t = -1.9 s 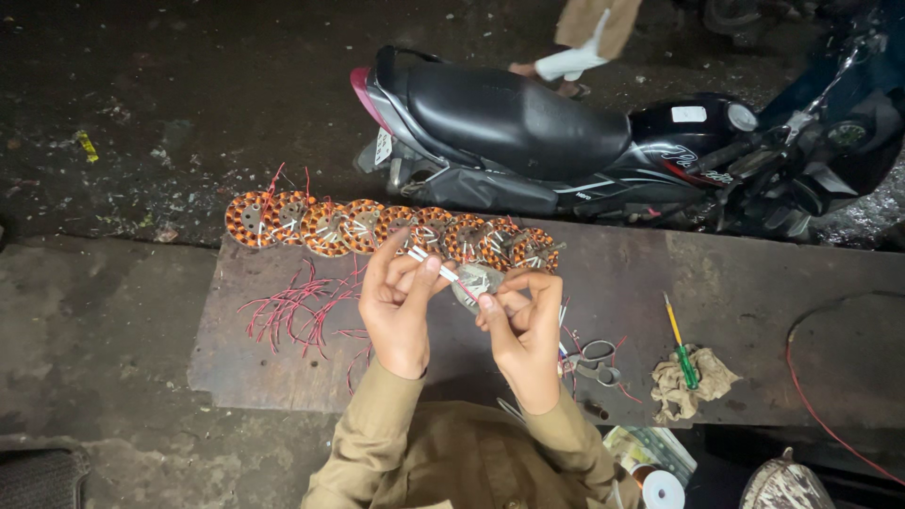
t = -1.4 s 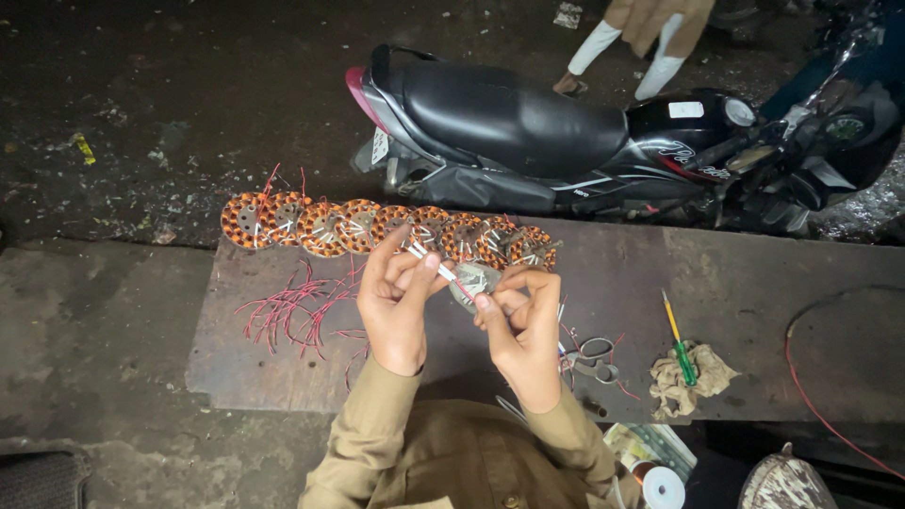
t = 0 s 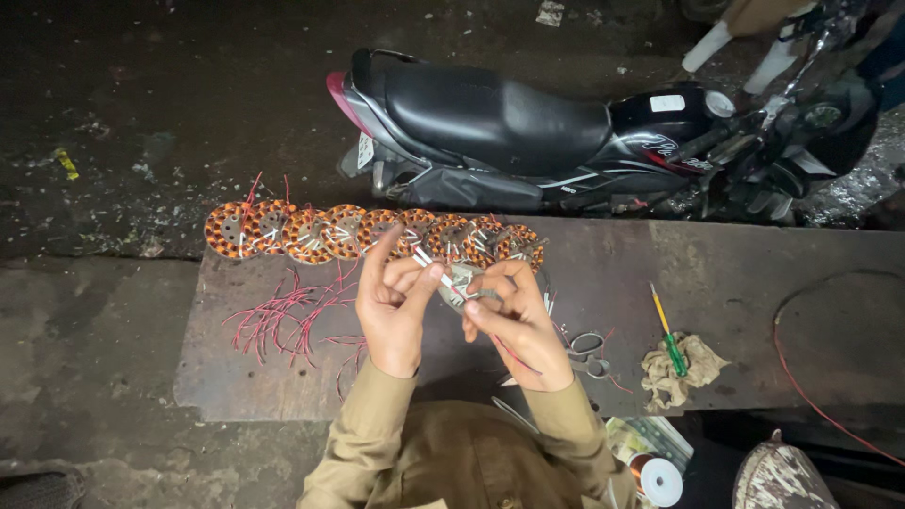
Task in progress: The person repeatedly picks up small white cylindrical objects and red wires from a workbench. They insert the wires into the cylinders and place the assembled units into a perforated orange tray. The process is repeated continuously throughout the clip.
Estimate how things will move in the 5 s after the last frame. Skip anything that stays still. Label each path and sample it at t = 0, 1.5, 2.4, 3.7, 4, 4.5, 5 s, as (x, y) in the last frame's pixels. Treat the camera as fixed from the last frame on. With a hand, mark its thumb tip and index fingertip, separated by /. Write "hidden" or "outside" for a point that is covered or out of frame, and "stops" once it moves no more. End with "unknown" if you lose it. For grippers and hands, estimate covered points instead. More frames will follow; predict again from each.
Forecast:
red wire pair: hidden hidden (394, 318) (406, 301) (406, 302) (409, 296) (395, 294)
left hand: (436, 273)/(401, 230) (402, 333)/(394, 326) (408, 305)/(402, 302) (415, 287)/(418, 288) (416, 285)/(420, 285) (437, 280)/(434, 279) (436, 271)/(443, 270)
right hand: (476, 308)/(490, 277) (440, 294)/(422, 268) (462, 305)/(455, 287) (454, 307)/(461, 287) (454, 303)/(458, 291) (442, 284)/(447, 284) (430, 282)/(433, 285)

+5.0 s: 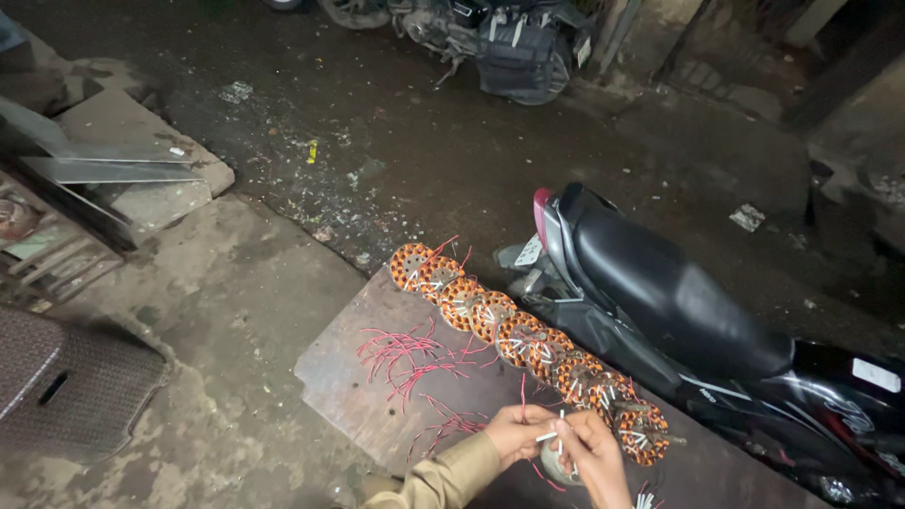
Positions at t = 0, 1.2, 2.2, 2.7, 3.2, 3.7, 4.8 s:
red wire pair: (523, 410) (518, 419) (533, 431) (561, 447) (614, 419) (574, 412) (590, 444)
pair of white sleeves: (556, 431) (547, 440) (548, 395) (508, 366) (553, 507) (537, 343) (553, 365)
left hand: (573, 414)/(578, 416) (565, 429)/(562, 436) (549, 375)/(548, 377) (508, 362)/(507, 342) outside/(558, 501) (534, 361)/(523, 308) (549, 380)/(538, 325)
right hand: (553, 416)/(554, 420) (550, 419)/(543, 416) (521, 425)/(507, 423) (546, 454)/(542, 442) (606, 432)/(591, 422) (583, 432)/(577, 418) (592, 457)/(599, 453)

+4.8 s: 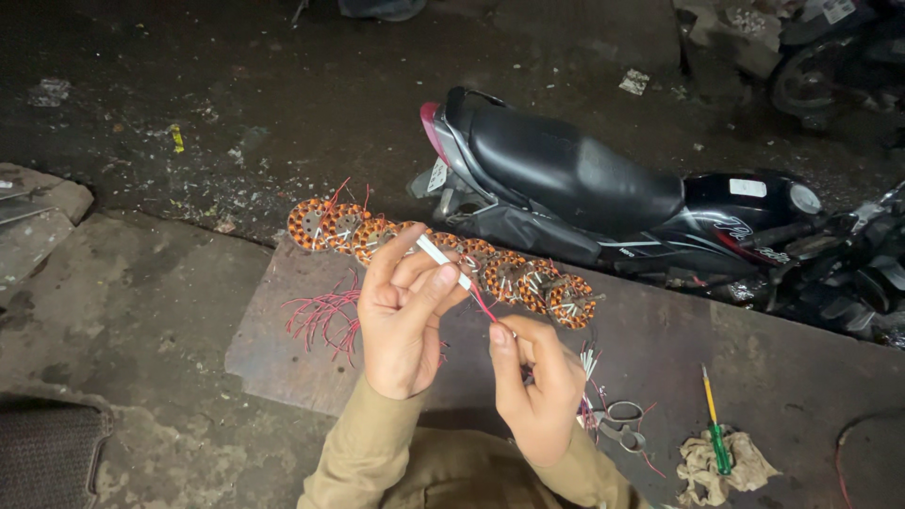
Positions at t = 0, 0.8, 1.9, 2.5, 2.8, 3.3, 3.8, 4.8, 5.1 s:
red wire pair: (493, 320) (490, 323) (520, 339) (574, 380) (591, 385) hidden hidden hidden hidden
pair of white sleeves: (443, 262) (448, 264) (488, 293) (553, 352) (581, 362) hidden hidden hidden hidden
red wire pair: hidden hidden hidden hidden hidden hidden (474, 397) (634, 496) (618, 444)
left hand: (441, 276)/(419, 228) (445, 277)/(425, 231) (495, 309)/(476, 255) (406, 352)/(393, 343) (414, 382)/(395, 355) (416, 363)/(409, 354) (481, 391)/(483, 383) (516, 343)/(512, 342) (523, 350)/(517, 350)
right hand: (498, 330)/(503, 324) (495, 332)/(500, 332) (524, 328)/(522, 299) (559, 356)/(563, 346) (576, 359)/(591, 351) (486, 374)/(487, 386) (484, 349)/(478, 346) (637, 457)/(632, 459) (620, 435)/(614, 441)

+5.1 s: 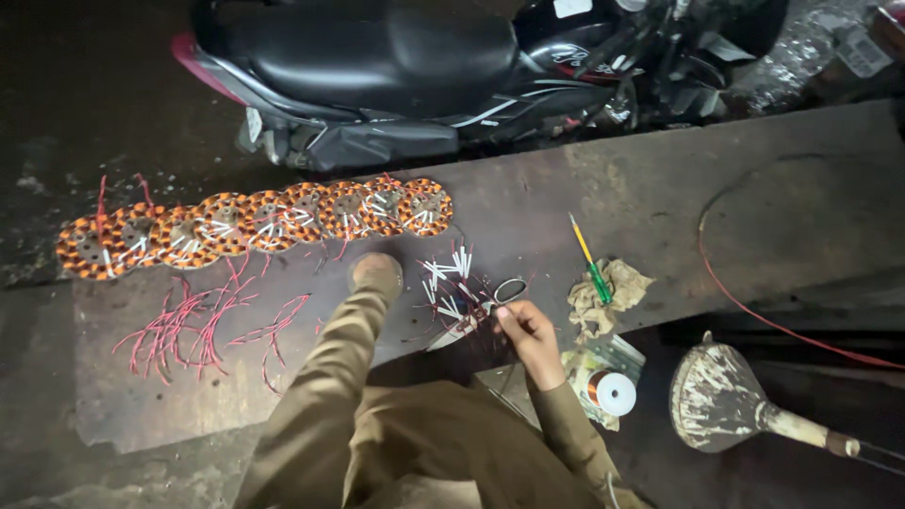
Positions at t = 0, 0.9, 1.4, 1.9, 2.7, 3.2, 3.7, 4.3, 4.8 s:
red wire pair: (503, 320) (446, 292) (431, 292) (401, 302) (405, 298) (367, 298) (309, 312) stops
pair of white sleeves: hidden (443, 388) (422, 406) (400, 423) (386, 426) (273, 295) (245, 270) (253, 269) (253, 268)
left hand: (394, 271)/(391, 273) (438, 398)/(452, 376) (427, 404)/(442, 378) (399, 444)/(426, 407) (376, 447)/(399, 413) (285, 321)/(269, 266) (246, 283)/(228, 230) stops
right hand: (502, 311)/(500, 318) (442, 287)/(438, 294) (433, 289)/(428, 294) (403, 304)/(399, 306) (404, 297)/(401, 297) (368, 305)/(365, 302) (312, 322)/(313, 310) (320, 324)/(325, 311) (319, 325)/(324, 312)

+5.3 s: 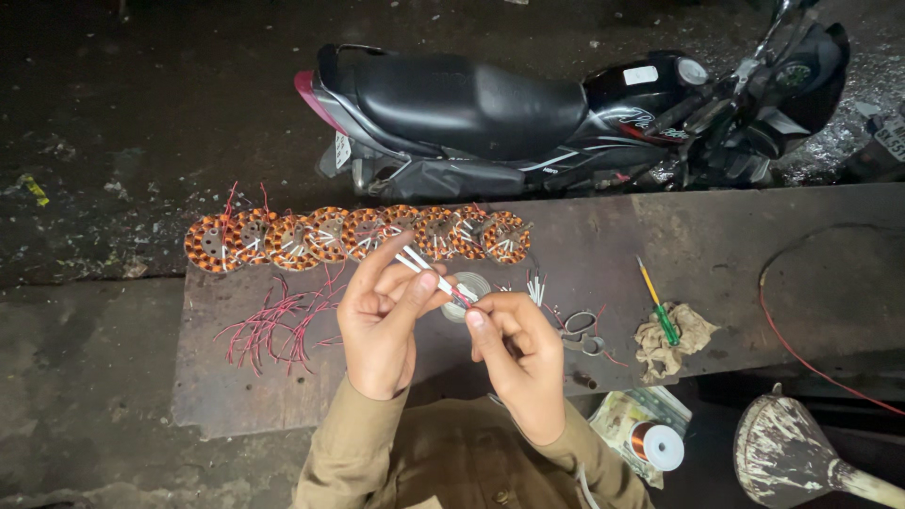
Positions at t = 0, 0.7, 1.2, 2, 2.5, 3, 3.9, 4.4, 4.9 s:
red wire pair: (471, 308) (470, 311) (470, 314) (511, 354) (533, 341) hidden hidden hidden hidden
pair of white sleeves: (423, 269) (429, 270) (438, 277) (444, 278) (498, 294) hidden hidden hidden hidden
red wire pair: hidden hidden hidden hidden hidden hidden (367, 322) (363, 325) (345, 437)
left hand: (427, 280)/(408, 235) (430, 280)/(414, 236) (436, 284)/(428, 243) (453, 287)/(424, 233) (488, 306)/(470, 251) (389, 339)/(361, 315) (367, 314)/(363, 312) (363, 318)/(367, 304) (354, 437)/(349, 426)
right hand: (475, 320)/(476, 313) (471, 315)/(476, 308) (473, 315)/(477, 307) (501, 311)/(512, 272) (533, 322)/(539, 291) (532, 316)/(543, 300) (446, 305)/(454, 301) (450, 305)/(457, 296) (432, 294)/(434, 285)

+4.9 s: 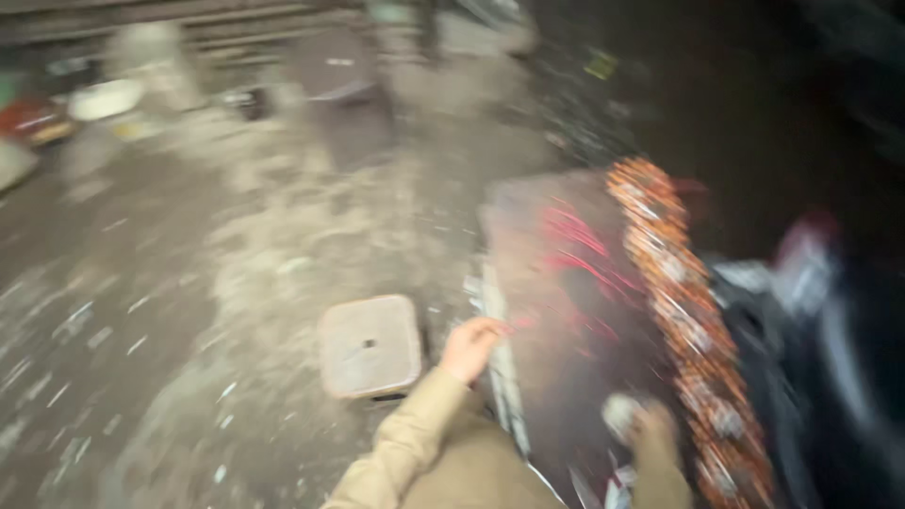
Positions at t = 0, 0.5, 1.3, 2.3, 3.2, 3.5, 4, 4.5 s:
red wire pair: (506, 325) (571, 339) (587, 346) (587, 381) (591, 371) (562, 337) (563, 333) (556, 342)
white sleeve: hidden (617, 337) (640, 357) (621, 382) (621, 373) (583, 336) (582, 334) (575, 340)
left hand: (507, 334)/(514, 328) (572, 343)/(572, 332) (582, 350)/(579, 339) (591, 387)/(590, 368) (590, 375)/(594, 366) (562, 340)/(566, 340) (562, 337)/(565, 339) (554, 347)/(559, 348)
right hand: (633, 401)/(643, 402) (615, 338)/(614, 334) (637, 349)/(643, 350) (612, 375)/(608, 378) (664, 412)/(657, 402) (615, 417)/(625, 427) (618, 414)/(632, 424) (609, 415)/(625, 417)

